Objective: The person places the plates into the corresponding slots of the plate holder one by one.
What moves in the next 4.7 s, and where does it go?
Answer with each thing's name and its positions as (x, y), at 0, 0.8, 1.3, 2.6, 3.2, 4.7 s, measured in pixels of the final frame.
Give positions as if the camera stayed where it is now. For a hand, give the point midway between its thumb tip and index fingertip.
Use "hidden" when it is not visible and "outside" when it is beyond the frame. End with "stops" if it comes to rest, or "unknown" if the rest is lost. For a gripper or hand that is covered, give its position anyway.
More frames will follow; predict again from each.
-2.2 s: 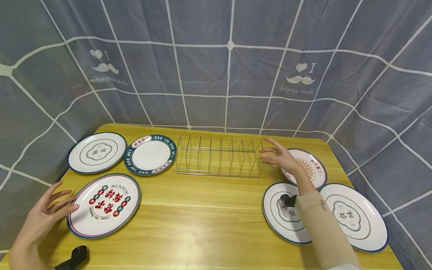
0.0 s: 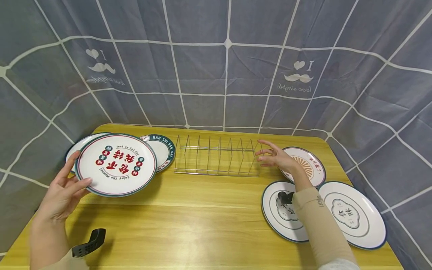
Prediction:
white plate with red characters: (116, 165) (217, 135) (239, 134) (247, 147) stops
left hand: (82, 166) (199, 128) (235, 126) (251, 141) (229, 139) (124, 164)

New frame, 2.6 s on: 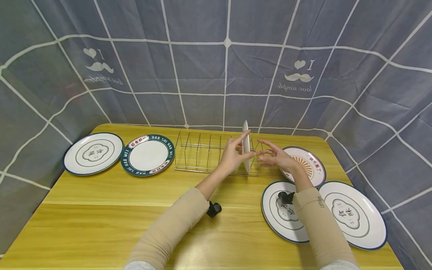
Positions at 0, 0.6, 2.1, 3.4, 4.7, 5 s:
plate with wide teal lettered rim: (148, 155) (148, 155) (148, 155) (149, 155) (177, 120) (203, 125)
left hand: (251, 141) (229, 139) (123, 164) (126, 162) (160, 126) (188, 128)

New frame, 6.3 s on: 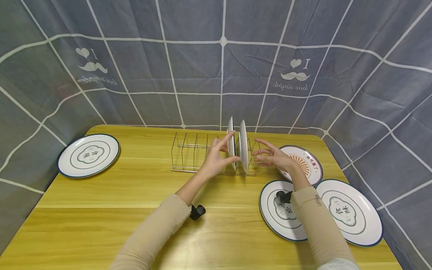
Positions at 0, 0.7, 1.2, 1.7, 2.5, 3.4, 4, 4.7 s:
blue-rimmed white plate with flower emblem: (89, 155) (89, 155) (89, 155) (89, 155) (89, 155) (86, 173) (87, 174) (107, 157)
left hand: (235, 145) (235, 145) (190, 132) (121, 145) (60, 185) (63, 188) (63, 188) (82, 165)

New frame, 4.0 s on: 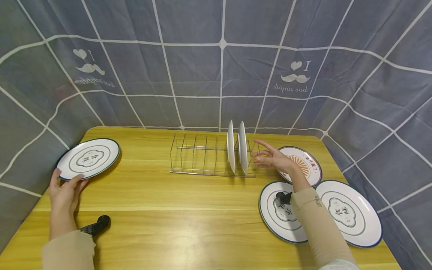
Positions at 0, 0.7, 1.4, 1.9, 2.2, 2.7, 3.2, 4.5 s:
blue-rimmed white plate with flower emblem: (88, 159) (108, 142) (180, 127) (211, 135) (216, 139) (219, 147) stops
left hand: (66, 172) (85, 150) (162, 131) (203, 137) (214, 141) (220, 149) (221, 152) (258, 192)
right hand: (254, 149) (255, 152) (254, 152) (254, 151) (254, 151) (254, 152) (254, 152) (329, 204)

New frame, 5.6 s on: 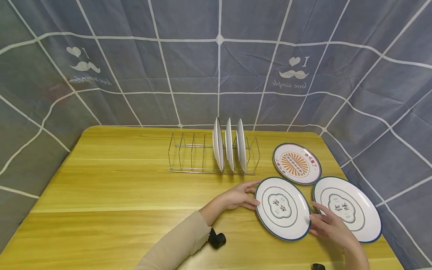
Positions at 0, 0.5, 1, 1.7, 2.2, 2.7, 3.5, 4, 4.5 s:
blue-rimmed white plate with flower emblem: (282, 208) (279, 201) (278, 187) (227, 135) (181, 119) (189, 129) (208, 140) stops
left hand: (259, 193) (256, 187) (254, 174) (198, 133) (154, 123) (175, 133) (206, 142) stops
right hand: (309, 211) (303, 205) (302, 188) (265, 148) (253, 149) stops

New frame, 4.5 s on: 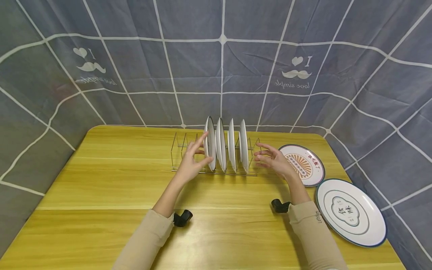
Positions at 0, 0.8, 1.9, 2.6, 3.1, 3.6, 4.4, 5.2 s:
small plate with orange sunburst: (301, 165) (301, 165) (300, 165) (293, 165) (290, 164) (293, 159) (288, 150) (262, 129)
left hand: (208, 145) (241, 171) (275, 175) (274, 170) (273, 170) (278, 163) (276, 154) (249, 132)
right hand: (255, 150) (295, 146) (324, 154) (312, 159) (309, 163) (307, 160) (302, 155) (271, 147)

